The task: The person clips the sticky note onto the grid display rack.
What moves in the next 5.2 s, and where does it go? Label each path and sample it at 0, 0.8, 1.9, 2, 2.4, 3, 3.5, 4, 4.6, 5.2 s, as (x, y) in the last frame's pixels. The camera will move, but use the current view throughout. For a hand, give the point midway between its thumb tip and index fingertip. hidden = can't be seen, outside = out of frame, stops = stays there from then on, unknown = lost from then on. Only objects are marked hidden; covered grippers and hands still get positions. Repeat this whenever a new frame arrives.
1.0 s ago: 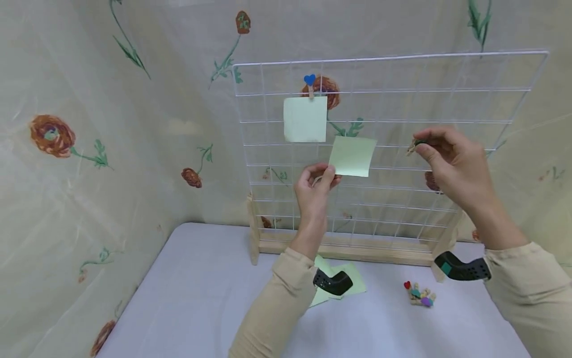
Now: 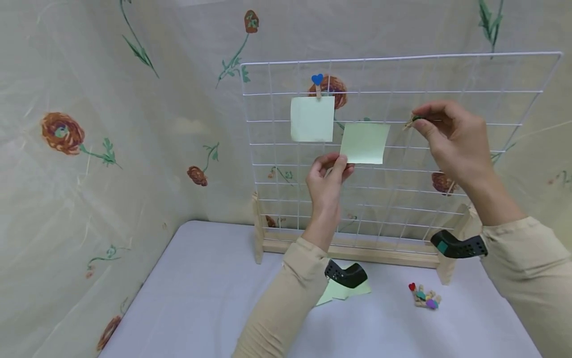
light green sticky note: (365, 143) (369, 133) (369, 120) (369, 119) (369, 117) stops
dark green heart clothespin: (410, 122) (405, 106) (386, 90) (386, 89) (384, 87) (383, 86) (381, 85) stops
left hand: (351, 158) (355, 149) (353, 139) (353, 139) (353, 137) stops
right hand: (416, 123) (412, 108) (392, 90) (392, 90) (389, 88) (389, 87) (388, 87) stops

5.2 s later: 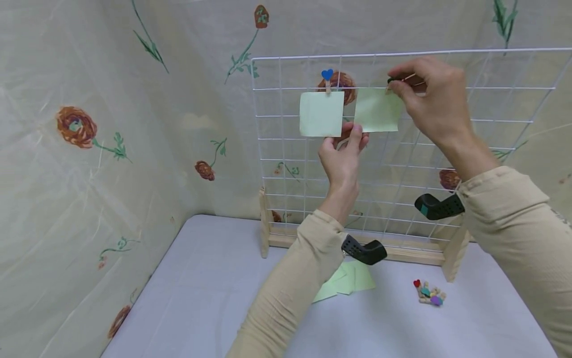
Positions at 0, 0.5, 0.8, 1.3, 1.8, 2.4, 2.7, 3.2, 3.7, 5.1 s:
left hand: (363, 129) (363, 130) (361, 130) (363, 136) (365, 152) (363, 166) (361, 173) (354, 191) (342, 208) (316, 248)
right hand: (395, 86) (396, 86) (401, 86) (410, 108) (418, 145) (417, 171) (422, 181) (424, 205) (427, 230) (436, 273)

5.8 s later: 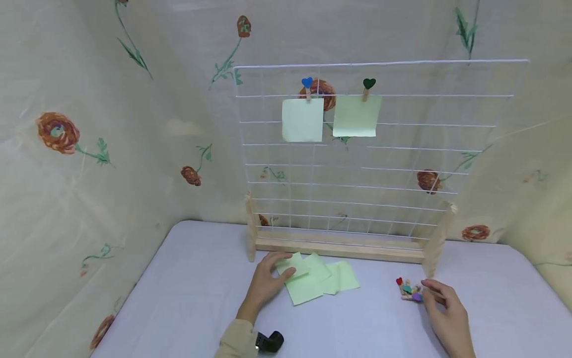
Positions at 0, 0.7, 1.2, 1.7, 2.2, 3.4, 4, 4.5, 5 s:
light green sticky note: (294, 266) (293, 268) (294, 268) (293, 267) (292, 268) (290, 254) (289, 250) stops
left hand: (304, 257) (306, 259) (307, 260) (303, 256) (297, 258) (288, 249) (288, 245) stops
right hand: (425, 276) (424, 278) (422, 278) (422, 279) (423, 279) (422, 284) (420, 282) (409, 274) (406, 277)

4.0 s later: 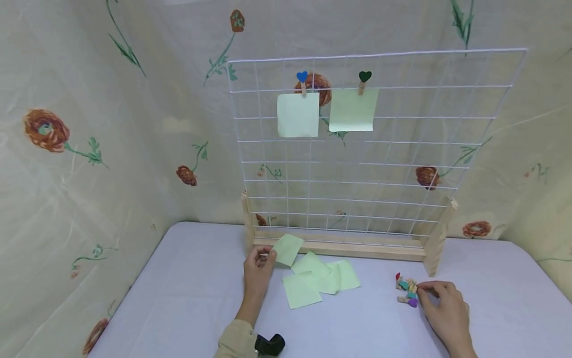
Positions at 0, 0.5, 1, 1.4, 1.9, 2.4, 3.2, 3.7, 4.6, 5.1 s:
light green sticky note: (287, 250) (285, 247) (285, 245) (299, 238) (328, 225) (344, 213) (360, 201) (366, 194) (376, 176) (381, 168)
teal heart clothespin: (411, 295) hidden hidden hidden (409, 293) (410, 287) (417, 233) (421, 208) (419, 181) (424, 169)
left hand: (286, 245) (284, 243) (284, 241) (297, 235) (322, 222) (337, 210) (350, 200) (355, 194) (364, 180) (371, 174)
right hand: (421, 281) (410, 273) (407, 276) (411, 285) (414, 285) (413, 279) (416, 228) (420, 205) (422, 181) (427, 170)

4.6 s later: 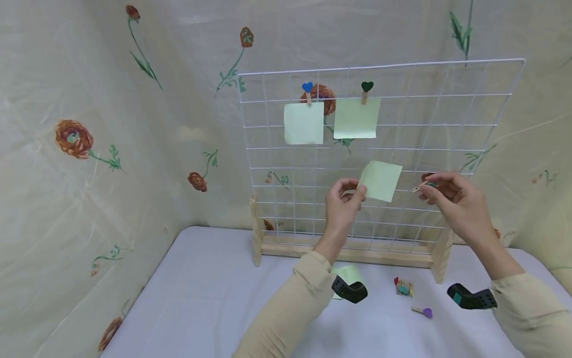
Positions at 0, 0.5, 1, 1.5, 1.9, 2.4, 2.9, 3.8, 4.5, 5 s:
light green sticky note: (380, 181) (385, 174) (388, 173) (393, 165) (398, 163) (401, 155) (405, 147) (414, 130) (412, 123) (414, 121)
teal heart clothespin: (423, 186) (427, 175) (427, 159) (428, 148) (427, 144) (430, 134) (433, 125) (431, 112) (432, 99) (432, 93)
left hand: (369, 185) (375, 179) (375, 177) (380, 172) (383, 170) (387, 164) (391, 158) (396, 144) (394, 138) (395, 137)
right hand: (425, 186) (431, 175) (432, 161) (434, 151) (435, 147) (436, 136) (438, 128) (438, 115) (438, 103) (439, 95)

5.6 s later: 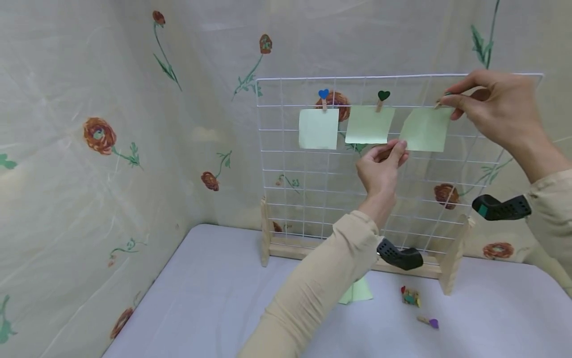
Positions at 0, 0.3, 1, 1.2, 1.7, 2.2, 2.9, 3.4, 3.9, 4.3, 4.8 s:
left hand: (404, 143) (405, 143) (405, 144) (405, 143) (404, 143) (407, 146) (405, 166) (398, 178) (384, 196) (376, 208) (357, 228)
right hand: (447, 103) (441, 107) (439, 109) (437, 108) (435, 108) (447, 98) (451, 139) (434, 167) (430, 197) (419, 223) (416, 248)

